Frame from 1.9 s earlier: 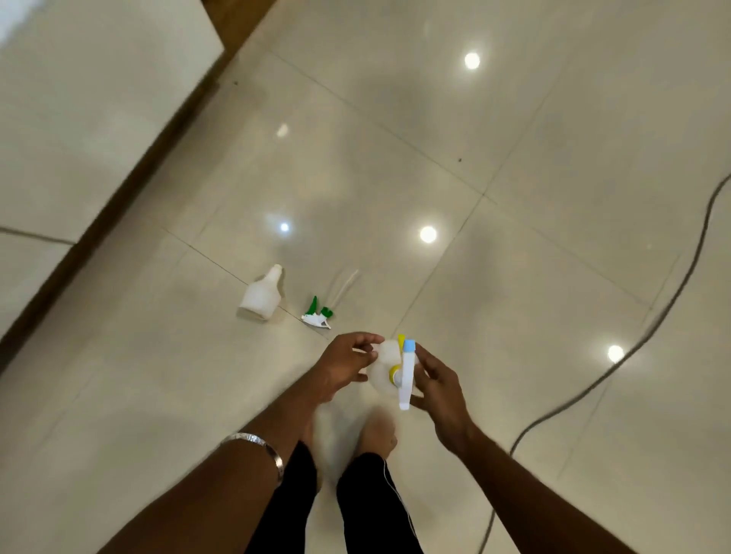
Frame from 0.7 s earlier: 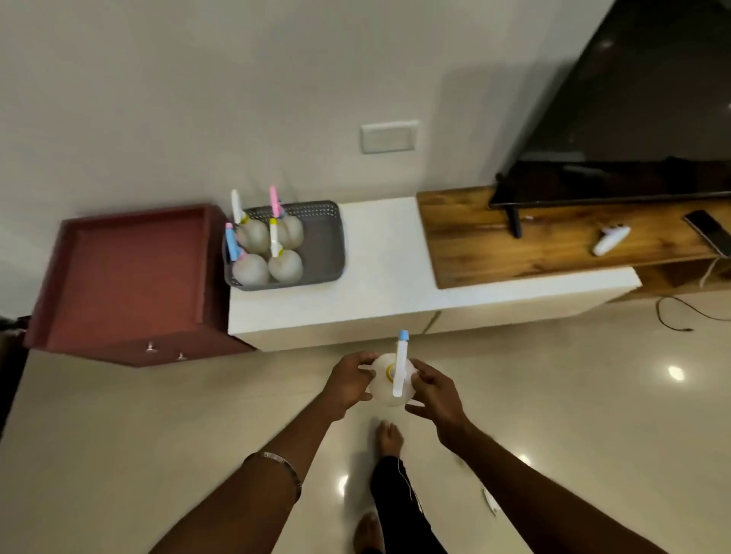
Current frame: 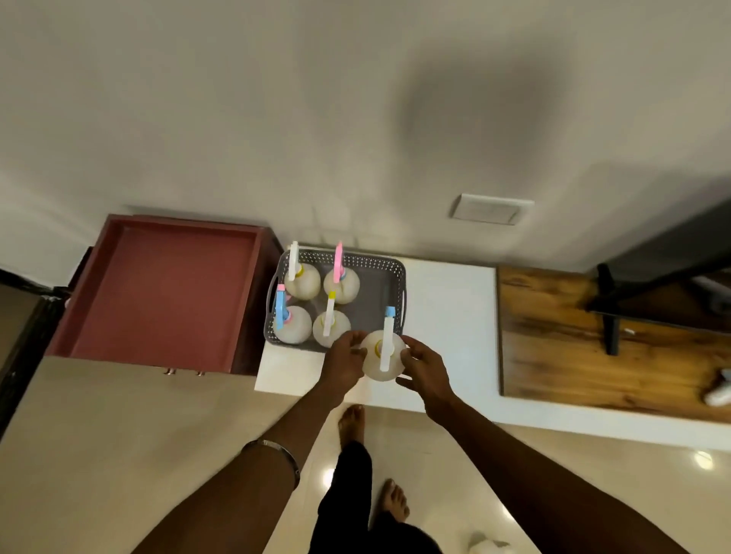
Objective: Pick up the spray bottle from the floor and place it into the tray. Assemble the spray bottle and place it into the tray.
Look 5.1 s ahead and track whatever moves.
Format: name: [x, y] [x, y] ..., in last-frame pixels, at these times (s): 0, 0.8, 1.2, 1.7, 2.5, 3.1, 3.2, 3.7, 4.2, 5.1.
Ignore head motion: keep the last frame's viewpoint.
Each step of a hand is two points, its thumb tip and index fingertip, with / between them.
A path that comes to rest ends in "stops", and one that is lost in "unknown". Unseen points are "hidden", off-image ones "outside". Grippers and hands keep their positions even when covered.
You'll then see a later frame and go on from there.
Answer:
spray bottle with blue nozzle and yellow collar: [383, 352] [377, 331] [377, 332] [376, 330] [375, 327] [374, 330] [374, 330] [374, 330] [374, 330] hidden
left hand: [360, 350]/[367, 337] [364, 328]/[360, 317] [362, 327]/[364, 321] [362, 325]/[362, 320] [361, 327]/[361, 317] [371, 374]/[356, 358] [380, 398]/[364, 379] outside/[411, 528] outside outside
right hand: [404, 351]/[398, 339] [390, 322]/[388, 314] [387, 324]/[381, 324] [385, 326]/[378, 321] [391, 324]/[385, 316] [415, 372]/[423, 359] [425, 401]/[433, 384] outside outside outside

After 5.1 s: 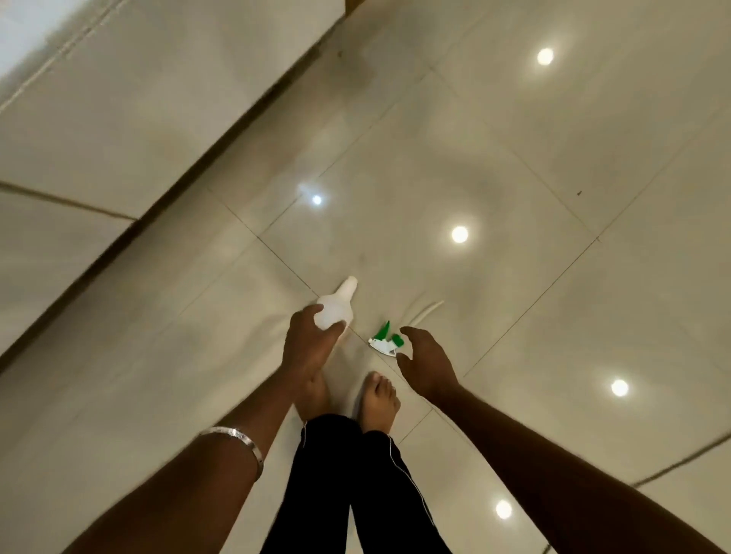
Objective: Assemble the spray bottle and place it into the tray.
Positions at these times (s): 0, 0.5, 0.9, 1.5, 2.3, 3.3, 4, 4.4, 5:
translucent white bottle body: [336, 307] [336, 310] [344, 305] [354, 341] [357, 341] [373, 333] [376, 325] [375, 319] [379, 313]
green and white spray head: [386, 342] [383, 344] [381, 341] [458, 242] [416, 261] [407, 257] [418, 255] [423, 240] [429, 238]
left hand: [343, 322]/[323, 307] [347, 321]/[321, 303] [356, 320]/[333, 298] [371, 365]/[339, 323] [373, 370]/[339, 324] [386, 365]/[357, 311] [404, 355]/[352, 308] [318, 314]/[359, 330] [321, 317]/[348, 319]
right hand: [401, 356]/[403, 331] [410, 358]/[394, 342] [402, 349]/[388, 332] [442, 249]/[444, 244] [404, 279]/[404, 267] [406, 278]/[396, 265] [395, 273]/[400, 267] [406, 257]/[402, 251] [414, 253]/[408, 248]

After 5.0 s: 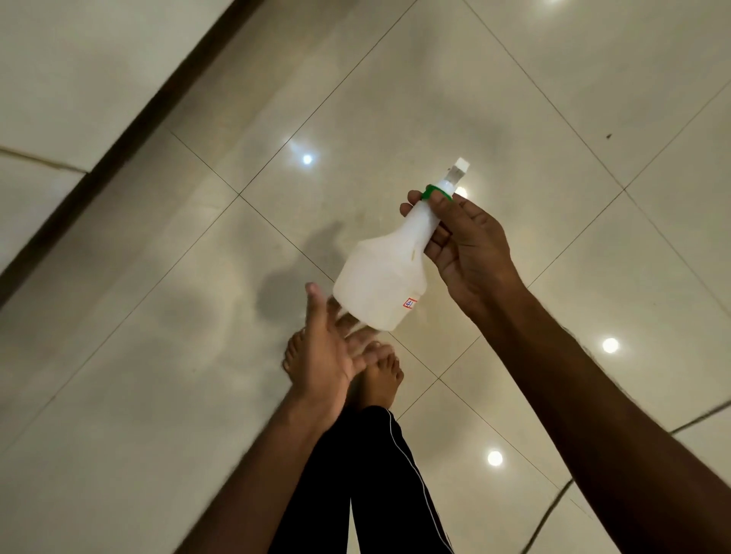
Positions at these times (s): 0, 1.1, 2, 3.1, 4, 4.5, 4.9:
translucent white bottle body: [385, 276] [378, 294] [355, 263] hidden hidden hidden outside
green and white spray head: [448, 182] [425, 172] [339, 142] hidden hidden hidden hidden
left hand: [314, 283]/[348, 284] [404, 350]/[341, 274] [281, 256]/[291, 255] unknown
right hand: [431, 199]/[423, 193] [404, 208]/[400, 188] [378, 214]/[352, 202] unknown

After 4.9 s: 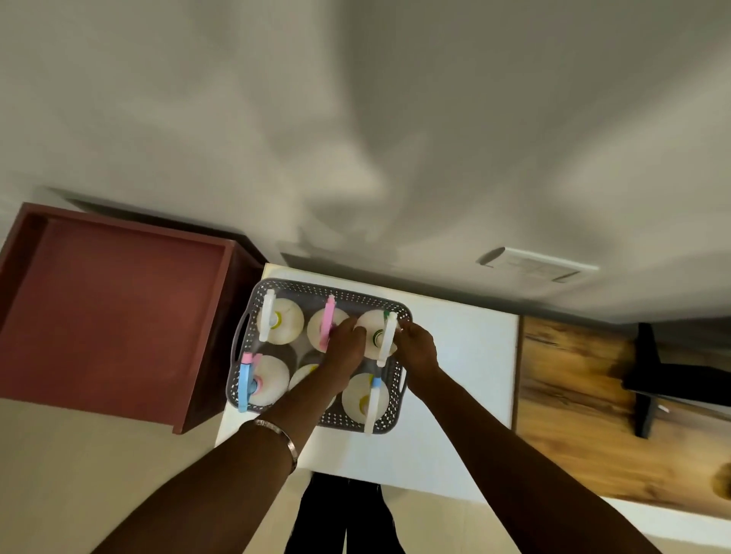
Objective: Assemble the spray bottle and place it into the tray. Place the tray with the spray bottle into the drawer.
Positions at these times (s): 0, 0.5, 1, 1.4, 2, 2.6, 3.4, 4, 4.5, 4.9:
white drawer: [359, 421] [359, 421] [359, 421] [359, 421] [359, 421] [359, 421] [359, 421] [352, 410] [353, 404] [353, 427]
left hand: [359, 326]/[363, 324] [365, 337]/[371, 341] [364, 329]/[369, 334] [362, 334]/[368, 341] [343, 406]/[348, 395] outside [310, 485]/[319, 480] [296, 431]/[330, 422] [297, 433]/[330, 427] [287, 475]/[321, 463]
right hand: [393, 331]/[389, 330] [393, 339]/[383, 336] [393, 339]/[382, 336] [398, 346]/[389, 346] [415, 432]/[411, 453] outside [360, 500]/[363, 489] [388, 447]/[370, 431] [386, 450]/[365, 435] [379, 490]/[359, 473]

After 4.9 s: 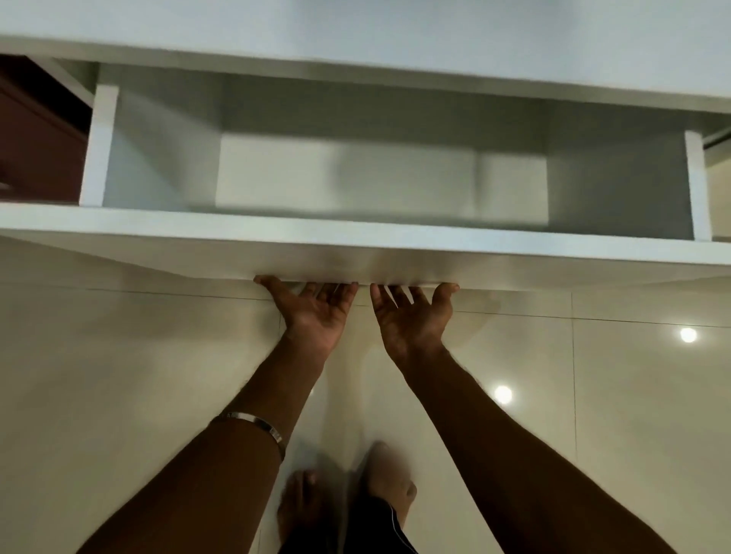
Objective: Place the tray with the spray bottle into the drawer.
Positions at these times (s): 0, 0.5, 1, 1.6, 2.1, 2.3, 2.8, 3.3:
white drawer: [377, 223] [379, 278] [377, 309] [388, 283] stops
left hand: [264, 266]/[331, 264] [254, 380]/[326, 359] [264, 452]/[324, 432] [269, 465]/[322, 443] outside unknown
right hand: [447, 273]/[401, 270] [445, 378]/[397, 365] [441, 449]/[402, 428] [440, 464]/[407, 441] outside unknown

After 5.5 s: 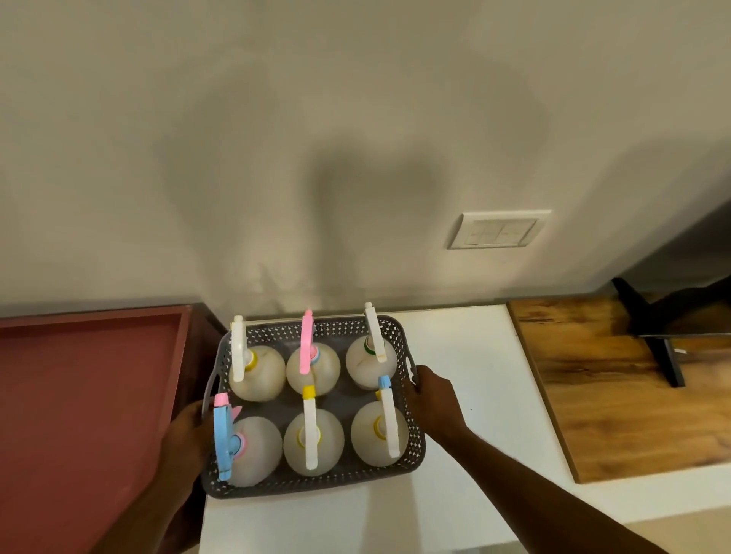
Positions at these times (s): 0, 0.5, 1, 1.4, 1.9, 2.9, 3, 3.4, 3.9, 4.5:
spray bottle with blue nozzle and yellow collar: [380, 430] [380, 430] [395, 455] [430, 535] outside outside outside outside outside outside
translucent white bottle body: [371, 362] [371, 362] [385, 380] [413, 441] outside outside outside outside stops
green and white spray head: [375, 334] [376, 332] [388, 346] [414, 398] [469, 522] outside outside outside stops
grey perforated tray of spray bottles: [313, 406] [314, 404] [323, 424] [344, 490] outside outside outside outside outside outside
right hand: [400, 377]/[410, 388] [410, 378]/[407, 390] [427, 394]/[424, 407] [460, 455]/[454, 471] outside outside outside outside outside outside

